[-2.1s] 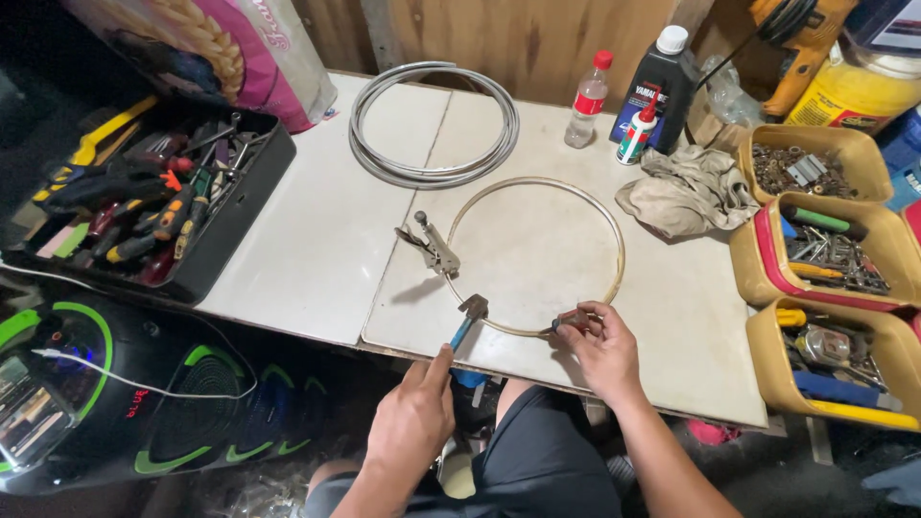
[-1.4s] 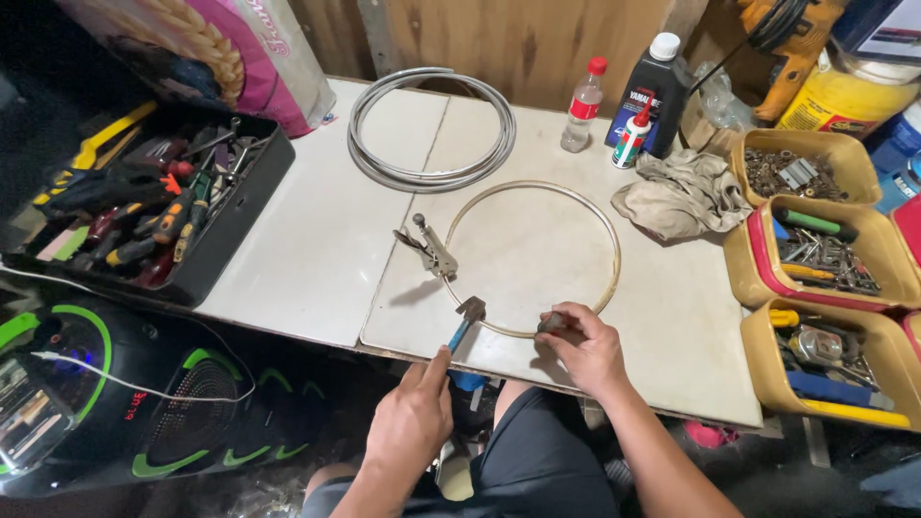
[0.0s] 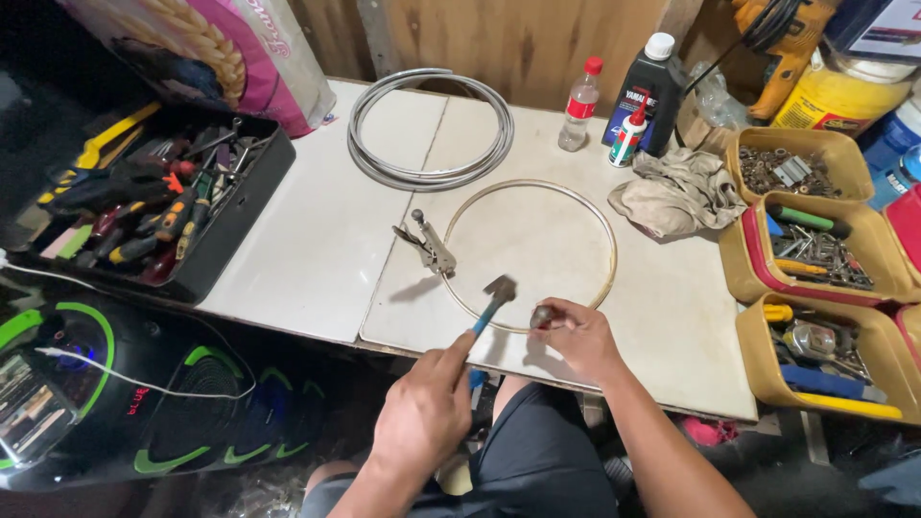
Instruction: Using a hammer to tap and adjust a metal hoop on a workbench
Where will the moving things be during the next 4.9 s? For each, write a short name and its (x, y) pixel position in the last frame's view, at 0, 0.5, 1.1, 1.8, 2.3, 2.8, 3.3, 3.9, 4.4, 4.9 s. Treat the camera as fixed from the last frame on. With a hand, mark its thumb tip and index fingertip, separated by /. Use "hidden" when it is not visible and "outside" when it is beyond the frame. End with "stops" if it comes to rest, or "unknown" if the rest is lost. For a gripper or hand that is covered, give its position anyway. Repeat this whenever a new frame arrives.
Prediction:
blue-handled hammer: (485, 315) (542, 303) (538, 336) (531, 298) (516, 309) (488, 327) (463, 329) (457, 325) (471, 322) (480, 317)
screwdriver with dark red handle: (543, 317) (545, 317) (551, 326) (544, 317) (541, 317) (538, 318) (546, 315) (568, 316) (566, 323) (551, 311)
left hand: (465, 375)/(470, 332) (506, 370)/(515, 322) (502, 393)/(516, 350) (495, 371)/(505, 321) (479, 375)/(491, 323) (460, 389)/(468, 340) (441, 390)/(445, 345) (434, 387)/(440, 340) (449, 373)/(454, 334) (450, 377)/(463, 331)
right hand: (533, 336)/(537, 310) (530, 334)/(538, 318) (529, 336)/(536, 325) (529, 336)/(535, 316) (526, 337)/(534, 317) (526, 337)/(532, 309) (535, 322)/(544, 310) (569, 314)/(565, 322) (557, 323)/(557, 320) (540, 317)/(550, 306)

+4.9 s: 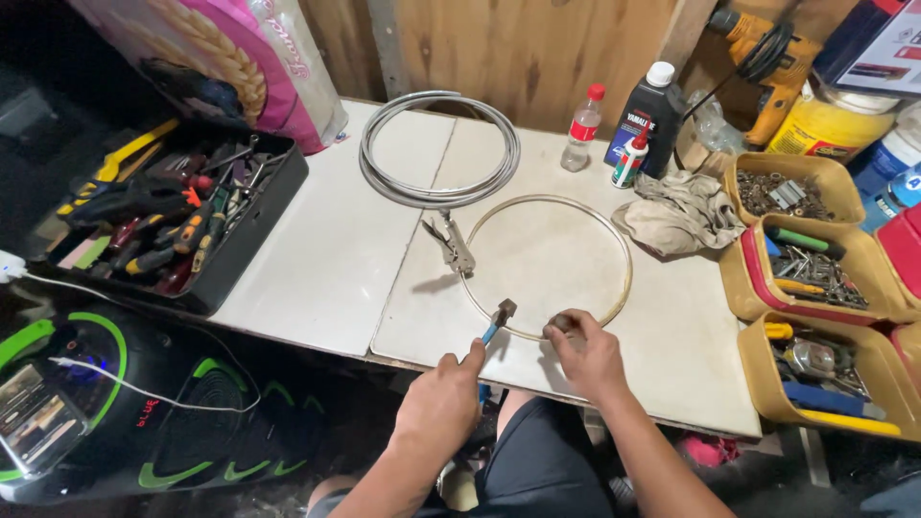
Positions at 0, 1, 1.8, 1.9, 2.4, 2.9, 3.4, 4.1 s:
blue-handled hammer: (492, 329) (494, 329) (492, 328) (492, 328) (493, 328) (496, 314) (529, 310) (535, 271)
left hand: (462, 389)/(475, 343) (464, 389)/(478, 342) (467, 389)/(477, 341) (467, 388)/(478, 341) (468, 387)/(478, 341) (481, 361)/(481, 320) (507, 365)/(513, 315) (502, 346)/(510, 308)
right hand: (549, 330)/(558, 320) (561, 316)/(566, 302) (559, 321)/(562, 306) (559, 322)/(563, 306) (545, 326)/(550, 308) (531, 332)/(538, 311) (530, 334)/(534, 319) (528, 337)/(534, 321)

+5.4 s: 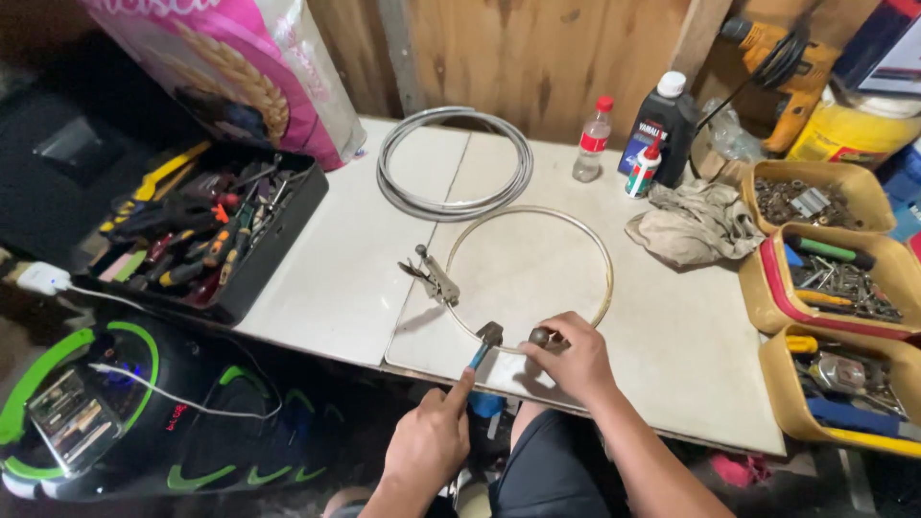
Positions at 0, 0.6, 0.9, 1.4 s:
screwdriver with dark red handle: (543, 338) (575, 343) (552, 339) (552, 332)
right hand: (521, 352)/(533, 330) (572, 335)/(573, 331) (544, 346)/(557, 324) (545, 332)/(556, 319)

